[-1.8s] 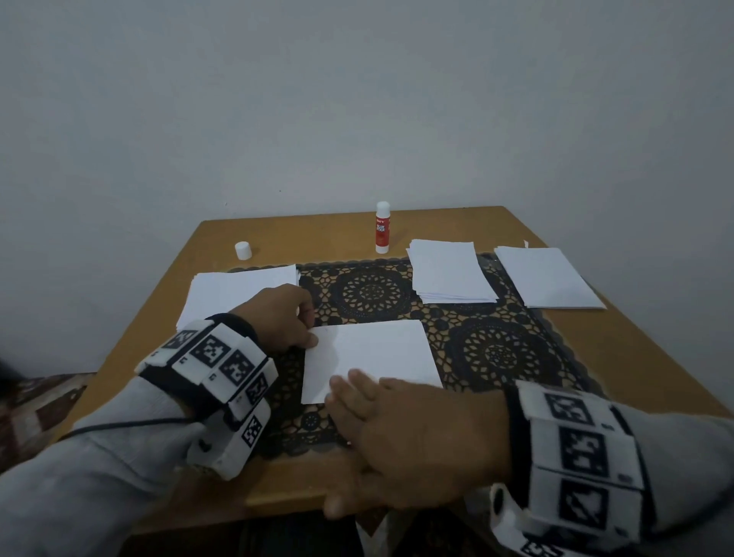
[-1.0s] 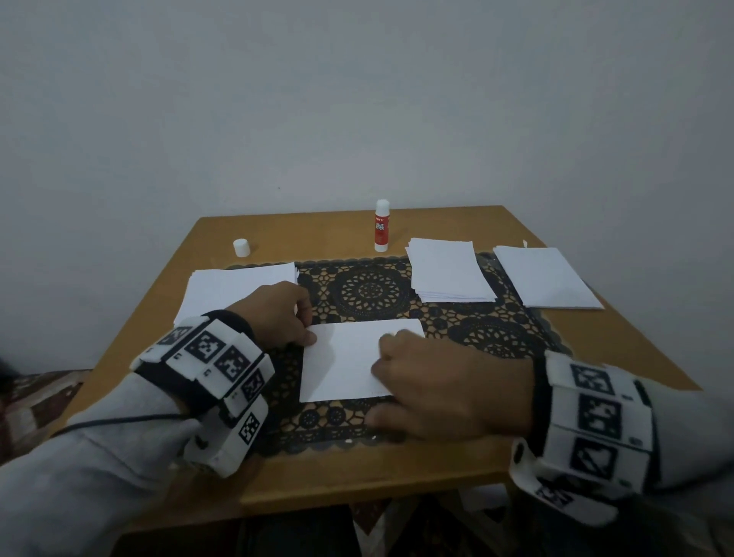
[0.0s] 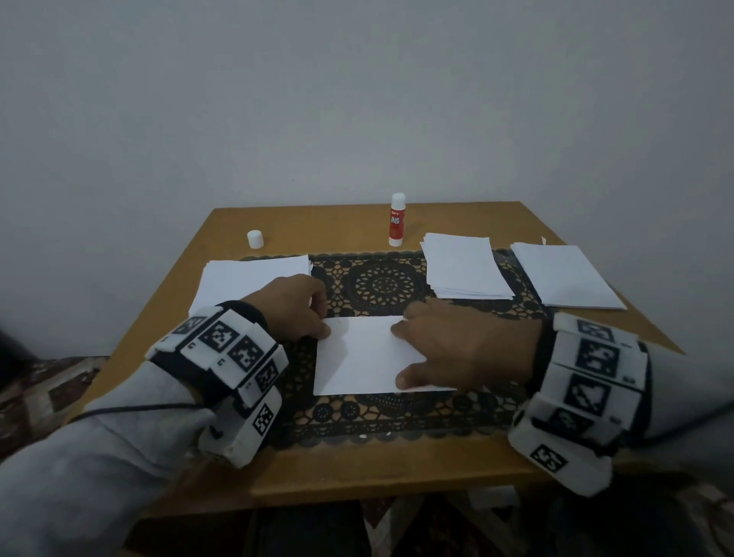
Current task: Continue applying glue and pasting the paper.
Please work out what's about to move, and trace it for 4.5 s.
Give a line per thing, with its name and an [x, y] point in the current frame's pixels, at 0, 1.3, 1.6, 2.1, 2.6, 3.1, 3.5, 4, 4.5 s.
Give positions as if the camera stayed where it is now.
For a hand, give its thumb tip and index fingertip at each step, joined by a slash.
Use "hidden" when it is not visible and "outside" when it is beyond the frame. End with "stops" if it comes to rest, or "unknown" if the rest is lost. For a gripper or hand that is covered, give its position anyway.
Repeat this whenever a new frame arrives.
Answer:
glued white paper sheet: [377, 355] [384, 313] [329, 269] [261, 273] [263, 283] [283, 281] [254, 283] stops
white paper sheet: [464, 265] [464, 265] [464, 265] [464, 265] [464, 265] [464, 265] [464, 265] [534, 235] [542, 238]
left hand: [331, 327]/[325, 315] [335, 285]/[335, 287] [281, 232]/[278, 230] [221, 275]/[211, 227] [230, 287]/[223, 278] [277, 264]/[278, 250] [434, 268]/[439, 255] [456, 287]/[454, 269] [457, 284]/[458, 275]
right hand: [392, 380]/[397, 336] [419, 299]/[425, 295] [382, 274]/[389, 280] [300, 271]/[311, 278] [298, 271]/[316, 280] [430, 244]/[442, 254] [479, 249]/[490, 257] stops

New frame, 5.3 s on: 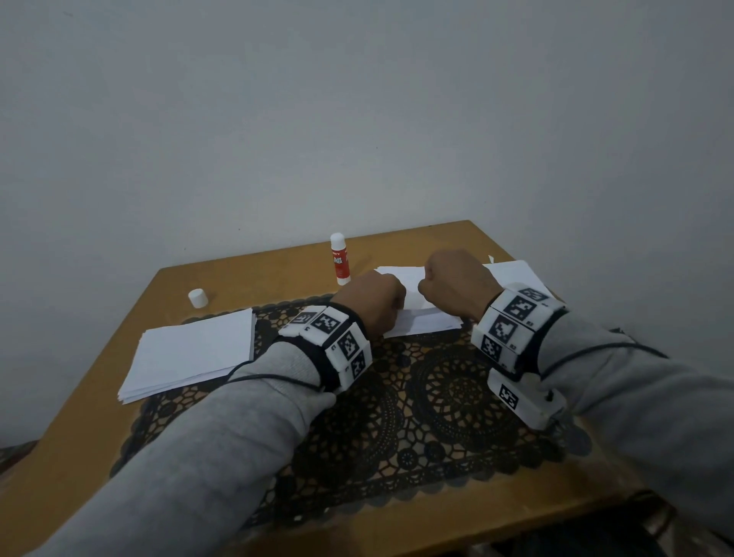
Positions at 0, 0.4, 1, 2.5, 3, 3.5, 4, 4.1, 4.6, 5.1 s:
white paper sheet: [413, 289] [413, 291] [399, 302] [303, 402] [300, 412] [294, 428] [288, 430] [290, 428] [302, 424] [322, 421]
red and white glue stick: [341, 260] [341, 260] [341, 260] [339, 260] [332, 267] [330, 355] [275, 365] [283, 364] [364, 346] [372, 338]
left hand: [391, 300]/[399, 304] [390, 308]/[399, 308] [353, 305]/[359, 308] [269, 392]/[300, 386] [271, 408]/[298, 389] [296, 469]/[310, 407] [301, 474]/[313, 405] [302, 474]/[313, 407] [306, 439]/[318, 409] [325, 423]/[361, 370]
right hand: [430, 282]/[437, 287] [429, 281]/[436, 287] [428, 262]/[445, 275] [329, 268]/[339, 260] [322, 277]/[334, 281] [317, 347]/[353, 353] [261, 362]/[278, 366] [271, 358]/[287, 365] [351, 339]/[368, 343] [356, 325]/[369, 326]

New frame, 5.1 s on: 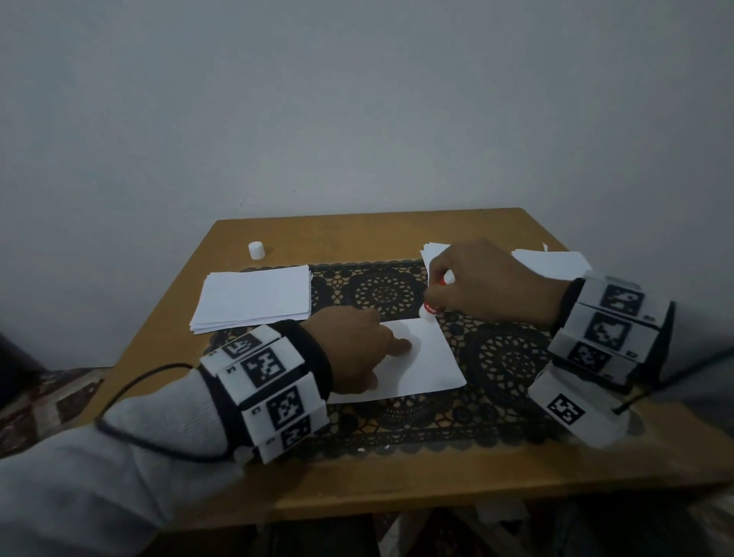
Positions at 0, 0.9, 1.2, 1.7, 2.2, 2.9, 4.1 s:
white paper sheet: [401, 363] [406, 358] [397, 357] [391, 365] [368, 365] [371, 374] [385, 362]
red and white glue stick: [432, 303] [472, 360] [490, 326] [495, 333] [443, 311] [409, 340] [450, 304]
left hand: [381, 375]/[417, 332] [402, 370]/[407, 328] [399, 370]/[387, 321] [394, 352]/[377, 332] [361, 348]/[377, 318] [372, 361]/[373, 322] [351, 347]/[370, 323]
right hand: [421, 288]/[430, 291] [458, 345]/[459, 360] [483, 304]/[482, 325] [485, 313]/[487, 333] [436, 292]/[439, 307] [400, 330]/[405, 340] [441, 289]/[446, 303]

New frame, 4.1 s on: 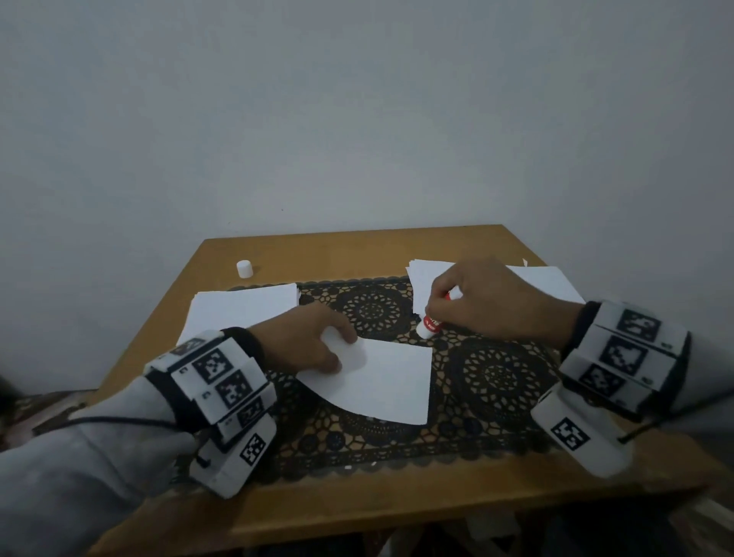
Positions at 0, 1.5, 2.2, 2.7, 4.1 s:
white paper sheet: [372, 378] [356, 387] [366, 394] stops
white paper sheet: [548, 283] [548, 283] hidden hidden [529, 282]
red and white glue stick: [434, 320] [449, 330] [376, 238] [369, 249] [372, 249]
left hand: [339, 364]/[357, 340] [331, 355]/[357, 338] [349, 358]/[369, 340] [348, 346]/[362, 338] [346, 341]/[358, 339]
right hand: [425, 305]/[429, 320] [470, 322]/[454, 335] [372, 251]/[381, 239] [367, 262]/[381, 246] [521, 323]/[519, 310]

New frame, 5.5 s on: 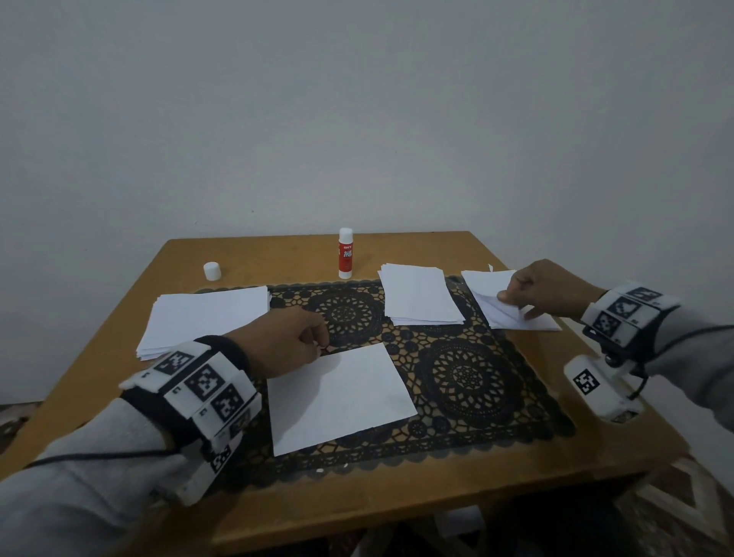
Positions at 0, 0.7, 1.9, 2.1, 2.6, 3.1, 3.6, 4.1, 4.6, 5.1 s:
white paper sheet: [495, 293] [490, 288] [496, 283] [492, 248] [369, 296] [355, 310] [341, 368] [341, 390] stops
left hand: [318, 343]/[331, 341] [317, 342]/[330, 341] [317, 343]/[328, 340] [321, 332]/[329, 325] [325, 268]/[327, 279] [308, 277]/[296, 299] [293, 366]/[291, 343] [294, 392]/[288, 358] [294, 393]/[288, 359] [300, 401]/[300, 384]
right hand: [502, 298]/[517, 305] [501, 308]/[518, 310] [504, 292]/[518, 308] [498, 250]/[508, 260] [414, 282]/[418, 293] [397, 316]/[408, 324] [384, 349]/[410, 356] [383, 366]/[412, 363] [382, 372]/[409, 368] [374, 375]/[398, 368]

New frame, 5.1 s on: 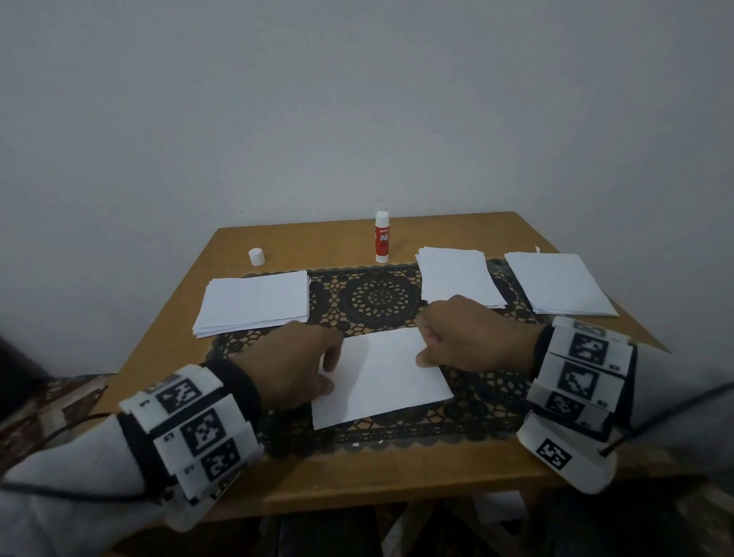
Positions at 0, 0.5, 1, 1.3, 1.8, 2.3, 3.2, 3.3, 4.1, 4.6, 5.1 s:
white paper sheet: [378, 374] [353, 378] [379, 374] [362, 374] [362, 376] [365, 377] [380, 373] [380, 371] [379, 372] [375, 374] [370, 356]
left hand: [338, 379]/[337, 363] [339, 384]/[338, 379] [343, 424]/[340, 385] [344, 421]/[339, 383] [343, 422]/[337, 385] [342, 423]/[336, 388] [374, 405]/[361, 339] [385, 445]/[373, 364] [383, 456]/[370, 371] [378, 471]/[355, 376] [423, 446]/[391, 369]
right hand: [410, 358]/[435, 350] [345, 405]/[386, 379] [425, 391]/[466, 369] [372, 403]/[382, 371] [370, 414]/[369, 345] [384, 434]/[376, 349] [414, 398]/[404, 326] stops

